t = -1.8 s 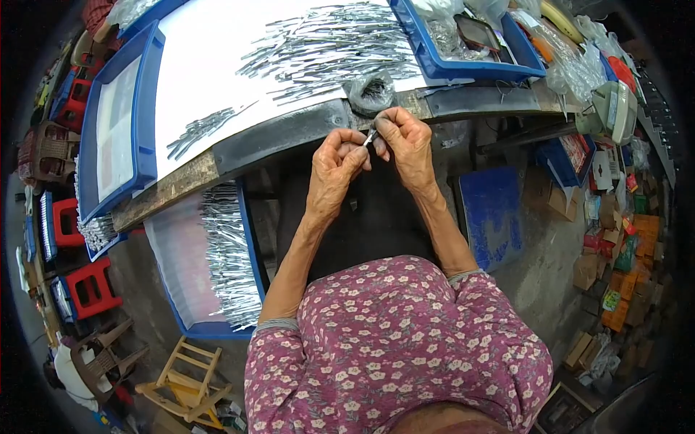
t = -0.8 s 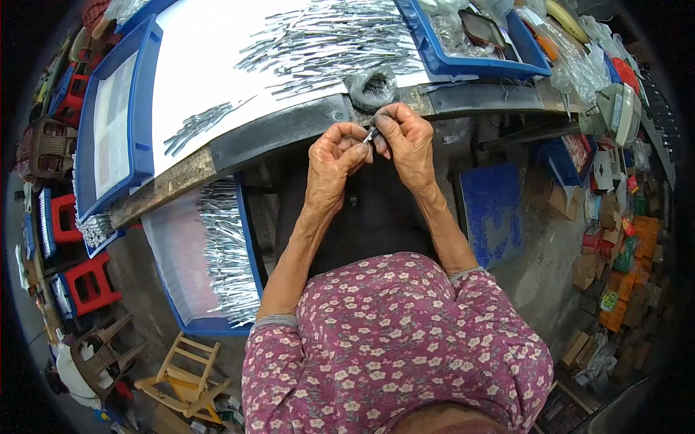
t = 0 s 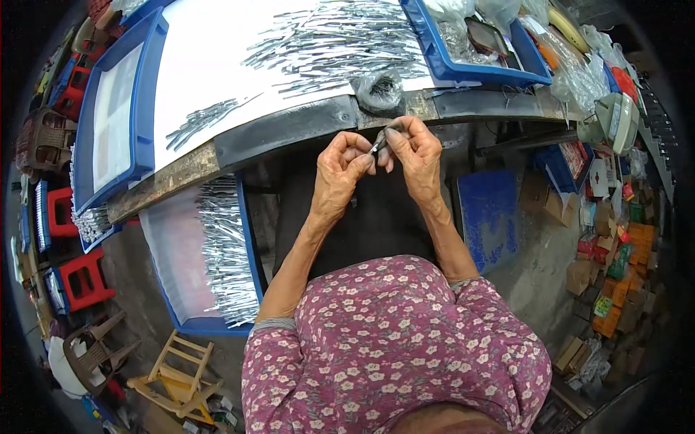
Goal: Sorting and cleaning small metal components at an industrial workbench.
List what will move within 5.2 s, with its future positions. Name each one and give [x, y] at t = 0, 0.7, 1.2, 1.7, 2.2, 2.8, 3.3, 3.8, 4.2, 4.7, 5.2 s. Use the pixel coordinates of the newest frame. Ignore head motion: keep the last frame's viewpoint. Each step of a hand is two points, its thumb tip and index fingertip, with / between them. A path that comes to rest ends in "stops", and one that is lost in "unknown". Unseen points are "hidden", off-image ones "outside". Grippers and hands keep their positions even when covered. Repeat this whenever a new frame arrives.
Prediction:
thin silver metal strip: [376, 145] [372, 139] [358, 137] [321, 94] hidden hidden hidden hidden hidden hidden hidden
thin silver metal strip: hidden hidden hidden hidden hidden hidden [256, 89] [338, 90] [374, 122] [372, 124] [372, 135]
left hand: [371, 156]/[369, 149] [370, 151]/[366, 144] [362, 148]/[358, 137] [319, 99]/[323, 88] [336, 29]/[349, 21] [273, 76]/[282, 62] [253, 91]/[252, 85] [336, 97]/[338, 91] [373, 130]/[372, 126] [372, 135]/[370, 130] [371, 145]/[370, 140]
right hand: [390, 132]/[385, 134] [382, 129]/[379, 131] [389, 102]/[388, 102] [384, 90]/[386, 84] [387, 91]/[392, 84] [395, 93]/[399, 89] [385, 102]/[383, 95] [389, 104]/[387, 100] [396, 98]/[390, 96] [391, 102]/[386, 100] [383, 122]/[382, 123]

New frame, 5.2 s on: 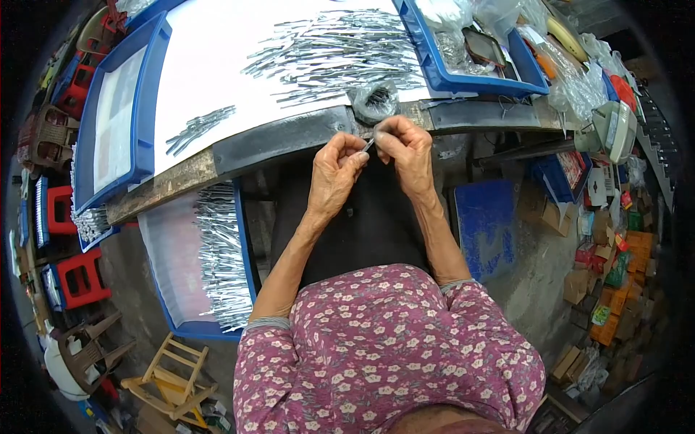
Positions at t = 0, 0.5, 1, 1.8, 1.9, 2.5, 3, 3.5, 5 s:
thin silver metal strip: [367, 145] [359, 134] [327, 65] hidden hidden hidden hidden hidden hidden
left hand: [366, 155]/[366, 151] [357, 146]/[357, 140] [326, 68]/[330, 63] [292, 61]/[303, 50] [261, 79]/[268, 69] [234, 104]/[234, 97] [238, 86]/[238, 81] [247, 83]/[250, 78] [252, 87]/[245, 70]
right hand: [378, 133]/[377, 134] [385, 93]/[386, 91] [379, 98]/[386, 91] [392, 95]/[391, 86] [393, 96]/[392, 87] [396, 104]/[394, 100] [396, 106]/[395, 104] [382, 109]/[382, 106] [377, 119]/[375, 115]

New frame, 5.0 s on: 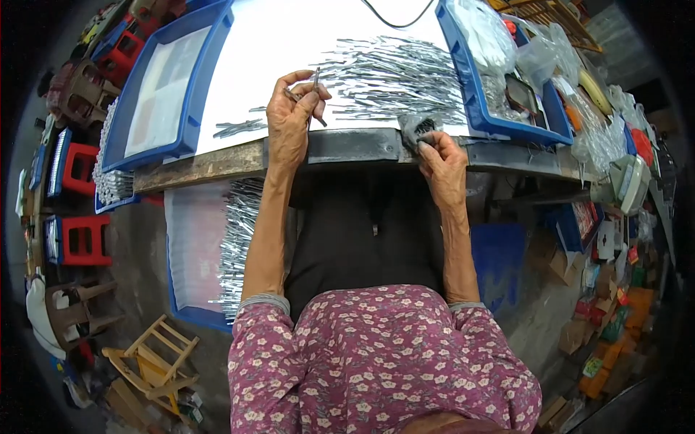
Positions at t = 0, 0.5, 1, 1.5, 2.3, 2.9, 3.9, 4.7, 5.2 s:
pair of thin silver metal strips: [311, 95] [396, 174] [396, 184] [395, 186] [399, 188] [399, 189] [397, 198] [360, 113] [412, 175]
left hand: [317, 91]/[312, 74] [402, 165]/[406, 161] [403, 177]/[405, 175] [400, 180]/[403, 176] [401, 184]/[405, 181] [402, 186]/[404, 183] [401, 191]/[403, 189] [362, 121]/[367, 112] [410, 168]/[420, 175]
right hand: [422, 145]/[421, 141] [428, 141]/[422, 142] [426, 152]/[420, 153] [418, 164]/[415, 153] [427, 161]/[419, 160] [420, 162]/[412, 163] [435, 128]/[433, 126] [433, 120]/[433, 116] [428, 132]/[423, 130]

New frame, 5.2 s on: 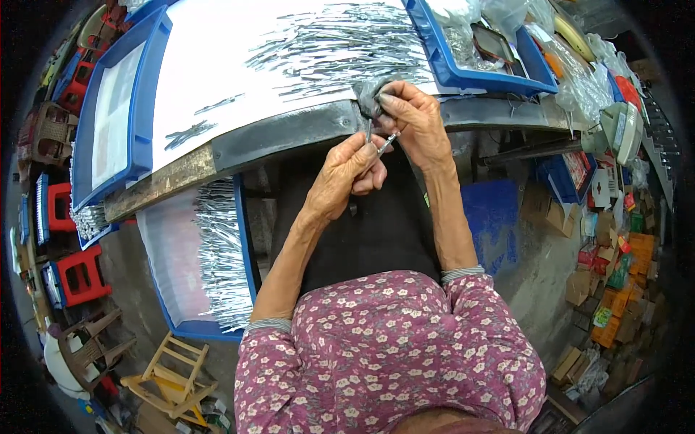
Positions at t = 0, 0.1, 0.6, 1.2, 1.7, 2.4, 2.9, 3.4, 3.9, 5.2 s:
pair of thin silver metal strips: [377, 150] [380, 151] [379, 162] [382, 171] [378, 172] [326, 63] hidden hidden hidden hidden
thin silver metal strip: [218, 104] [218, 104] [218, 104] [218, 104] [218, 104] [218, 104] [218, 104] [218, 104] [237, 84] [381, 129]
left hand: [371, 142]/[386, 147] [374, 143]/[391, 152] [373, 151]/[396, 165] [372, 161]/[396, 180] [374, 165]/[393, 181] [323, 70]/[337, 49] [336, 23]/[355, 10] [256, 68]/[265, 54] [236, 89]/[234, 84] [375, 141]/[380, 139]
right hand: [388, 98]/[382, 97] [388, 102]/[383, 101] [389, 114]/[382, 113] [390, 129]/[385, 128] [397, 117]/[391, 120] [389, 100]/[391, 92] [386, 95]/[393, 89] [394, 88]/[398, 88] [399, 89]/[400, 88] [398, 113]/[396, 100]

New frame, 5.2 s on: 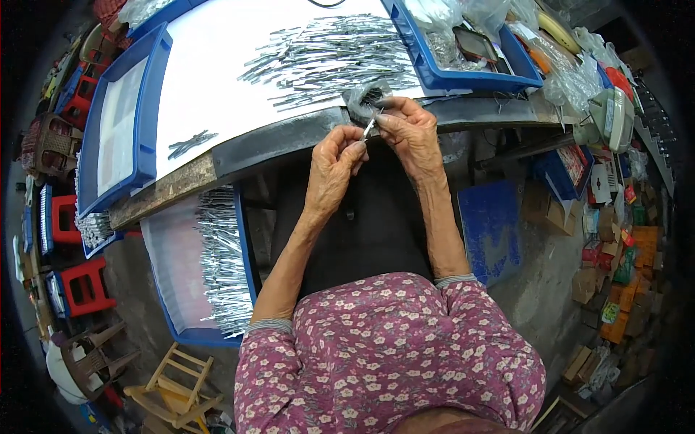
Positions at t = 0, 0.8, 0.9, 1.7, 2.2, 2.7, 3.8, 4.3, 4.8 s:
thin silver metal strip: [367, 131] [365, 137] [365, 138] [296, 117] [267, 108] [244, 102] stops
thin silver metal strip: hidden hidden hidden hidden hidden hidden [247, 102] [345, 128] [351, 134]
left hand: [362, 143]/[367, 141] [359, 149]/[364, 147] [359, 151]/[365, 149] [290, 125]/[292, 118] [253, 96]/[252, 92] [218, 121]/[219, 113] [244, 108]/[246, 103] [345, 135]/[347, 128] [349, 143]/[351, 141]
right hand: [382, 116]/[381, 104] [381, 116]/[376, 116] [380, 118]/[376, 118] [377, 100]/[376, 94] [380, 99]/[379, 95] [389, 89]/[393, 88] [391, 94]/[392, 96] [372, 105]/[370, 104] [371, 112]/[367, 110]

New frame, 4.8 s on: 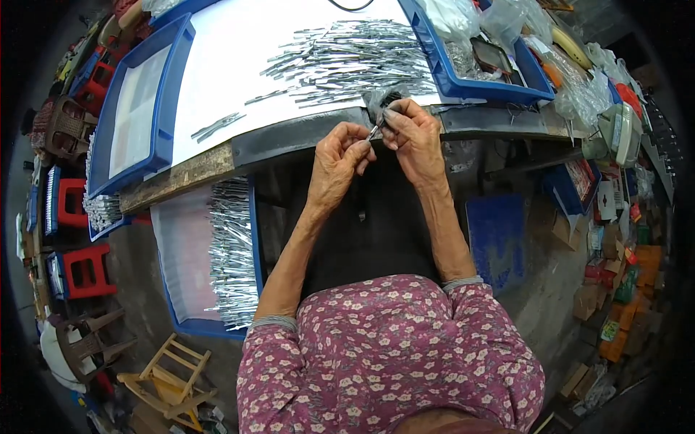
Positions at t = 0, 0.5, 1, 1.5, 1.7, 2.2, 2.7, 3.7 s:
thin silver metal strip: [371, 133] [370, 139] [371, 137] [370, 138] [370, 140] [370, 147] [366, 153] [231, 117]
right hand: [392, 113]/[388, 112] [388, 116]/[385, 116] [389, 119]/[383, 119] [386, 121]/[382, 123] [384, 122]/[381, 124] [385, 131]/[384, 133] [376, 143]/[375, 143] [396, 100]/[396, 97]

